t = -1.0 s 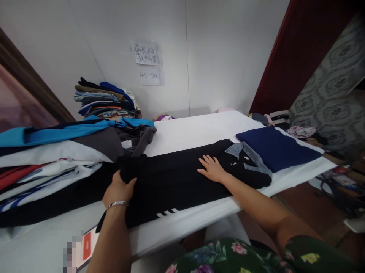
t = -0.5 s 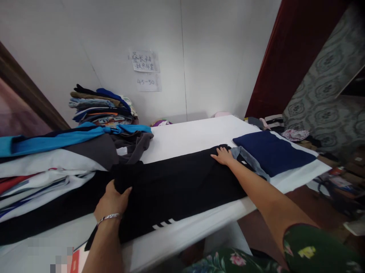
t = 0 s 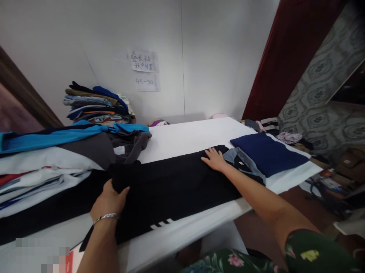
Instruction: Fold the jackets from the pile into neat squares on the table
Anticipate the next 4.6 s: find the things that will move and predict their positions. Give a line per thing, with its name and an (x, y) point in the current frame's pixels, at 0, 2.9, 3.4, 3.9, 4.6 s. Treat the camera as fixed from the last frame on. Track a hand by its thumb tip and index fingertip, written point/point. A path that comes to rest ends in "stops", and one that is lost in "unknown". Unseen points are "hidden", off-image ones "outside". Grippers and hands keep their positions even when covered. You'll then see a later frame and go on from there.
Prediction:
black jacket with white stripes: (182, 186) (219, 175) (218, 175) (187, 176) (190, 173)
left hand: (129, 183)/(113, 181) (204, 170)/(197, 163) (190, 168)/(185, 164) (157, 173)/(153, 172) (158, 169)/(153, 171)

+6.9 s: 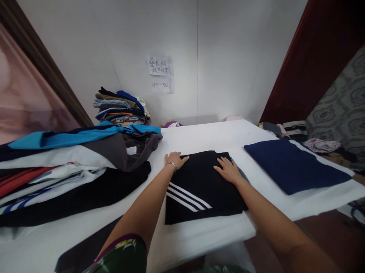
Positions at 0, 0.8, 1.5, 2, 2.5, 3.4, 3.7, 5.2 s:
left hand: (189, 157)/(182, 156) (187, 161)/(186, 161) (186, 160)/(183, 156) (183, 155)/(181, 161) (178, 157)/(178, 160) (178, 157)/(179, 159) (178, 158)/(179, 159) (191, 207)/(194, 197)
right hand: (215, 166)/(217, 159) (203, 160)/(202, 148) (202, 156)/(201, 157) (209, 152)/(212, 155) (209, 151)/(212, 154) (237, 178)/(236, 169) (235, 176)/(234, 169) (238, 203)/(231, 188)

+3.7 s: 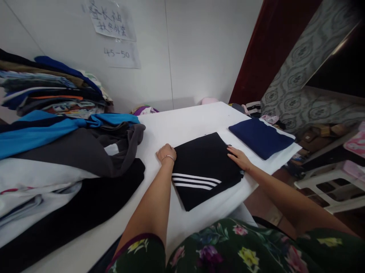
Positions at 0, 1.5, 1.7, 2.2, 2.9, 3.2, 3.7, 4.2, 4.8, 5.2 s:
left hand: (171, 148)/(172, 150) (201, 191)/(201, 182) (197, 187)/(199, 185) (203, 193)/(199, 185) (197, 193)/(195, 189) (190, 193)/(192, 191) (186, 192)/(191, 189) (189, 195)/(189, 189) (185, 194)/(189, 188) (186, 195)/(188, 192)
right hand: (228, 154)/(225, 149) (236, 176)/(230, 165) (234, 175)/(227, 164) (235, 168)/(226, 162) (235, 166)/(226, 161) (234, 169)/(225, 161) (229, 169)/(220, 160) (232, 171)/(227, 159) (239, 167)/(231, 163) (239, 169)/(232, 163)

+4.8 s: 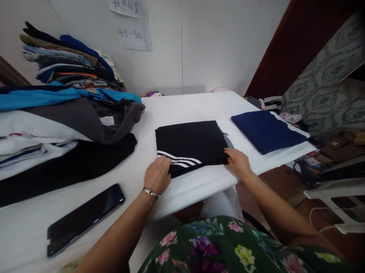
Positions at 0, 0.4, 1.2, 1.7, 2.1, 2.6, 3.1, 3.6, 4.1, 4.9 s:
left hand: (165, 171)/(171, 167) (167, 173)/(170, 170) (164, 175)/(167, 171) (166, 176)/(166, 171) (164, 152)/(156, 148) (164, 150)/(157, 144) unknown
right hand: (230, 157)/(223, 153) (228, 159)/(222, 152) (211, 167)/(201, 155) (190, 181)/(182, 169) (189, 181)/(181, 170) (196, 145)/(193, 138) (195, 147)/(194, 139) (195, 146)/(194, 139) (194, 145)/(193, 138) (216, 131)/(217, 130)

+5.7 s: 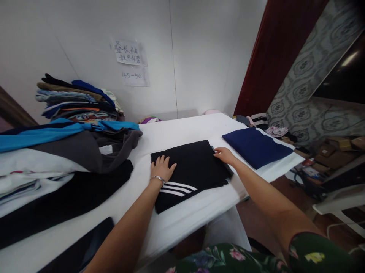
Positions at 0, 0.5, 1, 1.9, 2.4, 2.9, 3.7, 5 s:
left hand: (175, 164)/(169, 157) (175, 164)/(169, 157) (175, 164)/(169, 157) (175, 164)/(169, 158) (177, 164)/(170, 158) (175, 163)/(171, 157) (172, 200)/(176, 189) (171, 199)/(176, 190)
right hand: (214, 155)/(213, 151) (217, 157)/(214, 153) (213, 152)/(212, 146) (210, 145)/(213, 149) (210, 149)/(212, 149) (223, 172)/(219, 167) (229, 181)/(220, 174) (225, 180)/(220, 179)

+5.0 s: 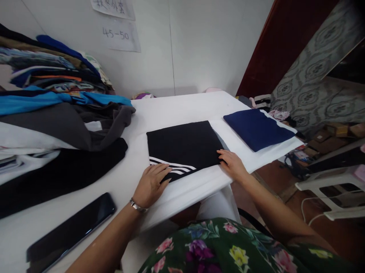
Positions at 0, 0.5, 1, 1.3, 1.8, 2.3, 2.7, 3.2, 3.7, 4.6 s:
left hand: (167, 178)/(173, 170) (157, 187)/(169, 170) (166, 189)/(169, 171) (156, 143)/(152, 142) (154, 134)/(150, 129) (151, 130)/(147, 130) (150, 133)/(147, 130) (147, 133)/(149, 137) (162, 153)/(155, 148) (165, 177)/(152, 163)
right hand: (222, 161)/(217, 160) (224, 162)/(218, 161) (192, 158)/(189, 148) unknown

